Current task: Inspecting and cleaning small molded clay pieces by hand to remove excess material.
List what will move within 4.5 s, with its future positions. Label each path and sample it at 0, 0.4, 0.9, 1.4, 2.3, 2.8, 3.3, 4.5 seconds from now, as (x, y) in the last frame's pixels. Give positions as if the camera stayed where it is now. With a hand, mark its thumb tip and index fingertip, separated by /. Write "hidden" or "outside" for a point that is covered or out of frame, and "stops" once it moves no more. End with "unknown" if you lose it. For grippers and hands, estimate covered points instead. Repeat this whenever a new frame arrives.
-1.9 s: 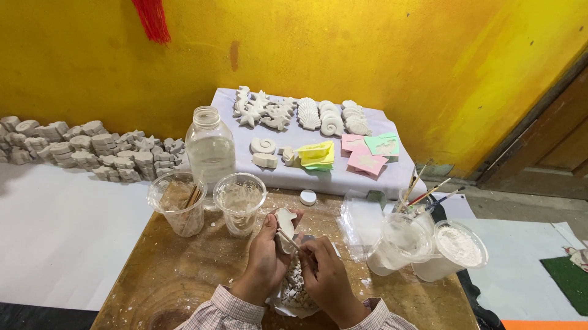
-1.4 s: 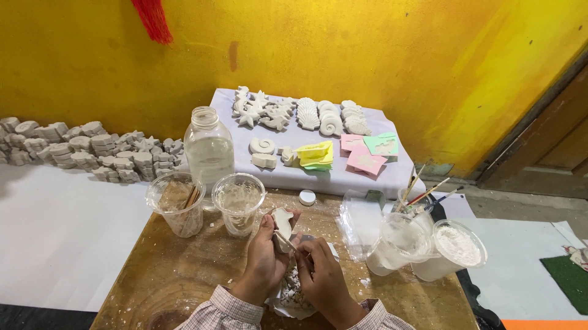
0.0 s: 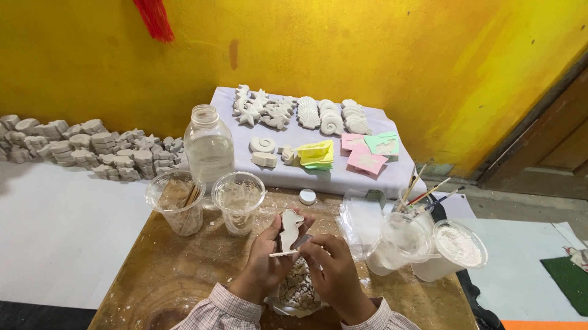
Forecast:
white molded seahorse piece: (290, 230) (297, 235) (302, 243) (301, 241) (303, 242) (305, 242) (306, 240) (303, 235)
thin wooden scraping stick: (284, 253) (290, 240) (304, 228) (304, 229) (306, 227) (311, 226) (309, 228) (306, 234)
left hand: (276, 214)/(298, 211) (283, 218)/(307, 215) (291, 227)/(314, 222) (290, 225)/(312, 219) (302, 226)/(313, 213) (310, 240)/(312, 216) (315, 238)/(313, 214) (313, 244)/(308, 213)
right hand: (306, 253)/(303, 249) (309, 248)/(306, 244) (317, 238)/(318, 231) (318, 239)/(317, 233) (322, 237)/(320, 230) (326, 234)/(324, 226) (326, 235)/(322, 231) (319, 237)/(318, 231)

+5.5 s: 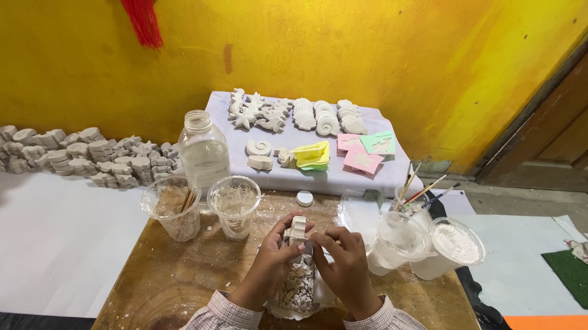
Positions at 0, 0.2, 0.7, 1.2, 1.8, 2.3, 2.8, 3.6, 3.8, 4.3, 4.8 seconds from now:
white molded seahorse piece: (298, 234) (297, 233) (297, 232) (293, 234) (292, 234) (292, 234) (290, 233) (291, 232) (295, 236) (284, 229) (287, 233)
thin wooden scraping stick: (300, 237) (299, 237) (300, 238) (295, 236) (291, 243) (288, 243) (283, 257) (284, 254) (301, 248) (295, 238) (285, 242)
left hand: (306, 245)/(301, 214) (304, 245)/(299, 212) (304, 249)/(300, 211) (289, 234)/(295, 214) (287, 234)/(294, 215) (287, 233)/(295, 216) (285, 231)/(295, 215) (284, 231)/(297, 216) (285, 231)/(296, 211) (268, 218)/(296, 212) (279, 222)/(307, 219)
right hand: (314, 243)/(314, 239) (311, 244)/(312, 238) (313, 248)/(312, 237) (311, 246)/(309, 236) (308, 249)/(306, 242) (306, 250)/(305, 241) (302, 258)/(300, 253) (301, 255)/(301, 249) (310, 247)/(309, 239) (305, 248)/(304, 239) (298, 253)/(297, 244)

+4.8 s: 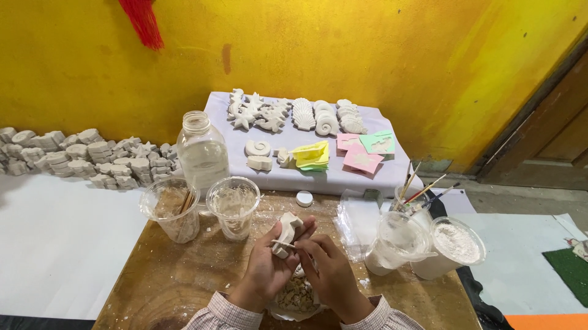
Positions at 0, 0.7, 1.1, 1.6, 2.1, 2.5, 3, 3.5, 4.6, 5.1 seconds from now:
white molded seahorse piece: (287, 234) (287, 236) (289, 238) (292, 237) (293, 239) (289, 236) (294, 242) (294, 242) (293, 239) (300, 248)
thin wooden scraping stick: (285, 243) (286, 242) (296, 233) (306, 227) (301, 232) (288, 243) (290, 258) (287, 258) (311, 231) (321, 235)
left hand: (279, 222)/(307, 219) (282, 223)/(311, 219) (284, 224)/(313, 221) (285, 225)/(314, 221) (286, 225)/(315, 223) (283, 224)/(309, 220) (288, 231)/(316, 224) (288, 232)/(310, 224) (287, 226)/(312, 222) (300, 246)/(305, 230)
right hand: (298, 254)/(297, 245) (299, 256)/(297, 246) (308, 250)/(305, 238) (313, 244)/(314, 231) (311, 244)/(309, 236) (303, 255)/(301, 248) (303, 264)/(303, 265) (302, 266)/(303, 265) (319, 247)/(321, 238) (337, 242)/(335, 238)

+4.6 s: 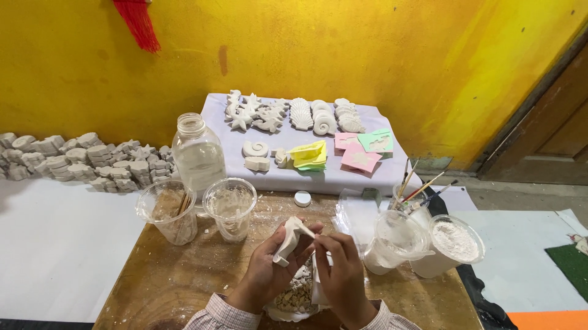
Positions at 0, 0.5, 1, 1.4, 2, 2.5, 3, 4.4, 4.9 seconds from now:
white molded seahorse piece: (289, 240) (296, 248) (300, 250) (300, 248) (305, 255) (308, 252) (301, 249) (296, 236) (288, 234)
thin wooden scraping stick: (307, 231) (317, 236) (304, 242) (303, 243) (310, 244) (317, 233) (337, 241) (330, 243) (311, 238)
left hand: (283, 226)/(308, 223) (296, 247)/(301, 231) (301, 246)/(309, 235) (299, 245)/(307, 240) (304, 252)/(311, 245) (310, 254)/(313, 240) (315, 258)/(298, 230) (298, 240)/(281, 218) (285, 232)/(282, 220)
right hand: (315, 247)/(317, 238) (333, 242)/(331, 239) (322, 246)/(319, 241) (322, 246)/(319, 243) (325, 245)/(322, 241) (330, 240)/(327, 236) (312, 248)/(310, 239) (322, 245)/(318, 219) (324, 243)/(319, 240)

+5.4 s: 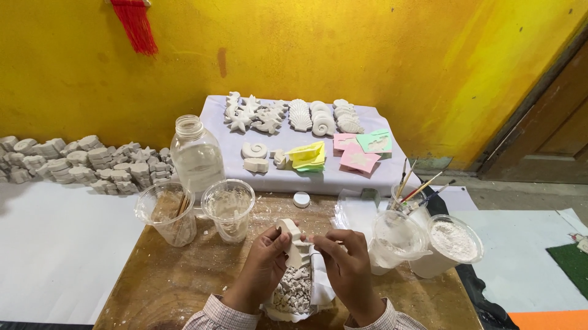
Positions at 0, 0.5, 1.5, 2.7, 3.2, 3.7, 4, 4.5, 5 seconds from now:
white molded seahorse piece: (292, 242) (295, 245) (302, 262) (293, 248) (293, 246) (289, 242) stops
thin wooden scraping stick: (304, 243) (306, 239) (307, 236) (325, 220) hidden hidden hidden hidden hidden
left hand: (290, 233)/(295, 229) (295, 235)/(294, 237) (304, 250)/(313, 241) (295, 237)/(305, 225) (281, 226)/(302, 225) (273, 221)/(299, 221) (274, 222)/(298, 220) (269, 224)/(293, 220) (276, 226)/(295, 220)
right hand: (318, 245)/(314, 237) (319, 244)/(318, 236) (323, 241)/(322, 235) (330, 233)/(329, 219) (304, 254)/(297, 221) (298, 275)/(280, 242) (294, 269)/(285, 235) (297, 273)/(281, 241) (296, 264)/(287, 252)

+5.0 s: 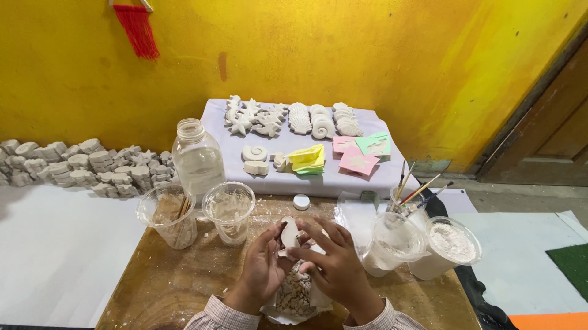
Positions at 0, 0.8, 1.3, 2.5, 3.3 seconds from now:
white molded seahorse piece: (289, 238) (295, 254) (298, 249) (303, 239) (293, 232)
left hand: (278, 226)/(296, 221) (289, 228)/(306, 221) (291, 238)/(291, 216) (307, 249)/(289, 218) (295, 243)/(282, 221)
right hand: (298, 264)/(289, 252) (304, 260)/(296, 228) (314, 245)/(316, 211) (318, 246)/(308, 230) (319, 243)/(313, 241)

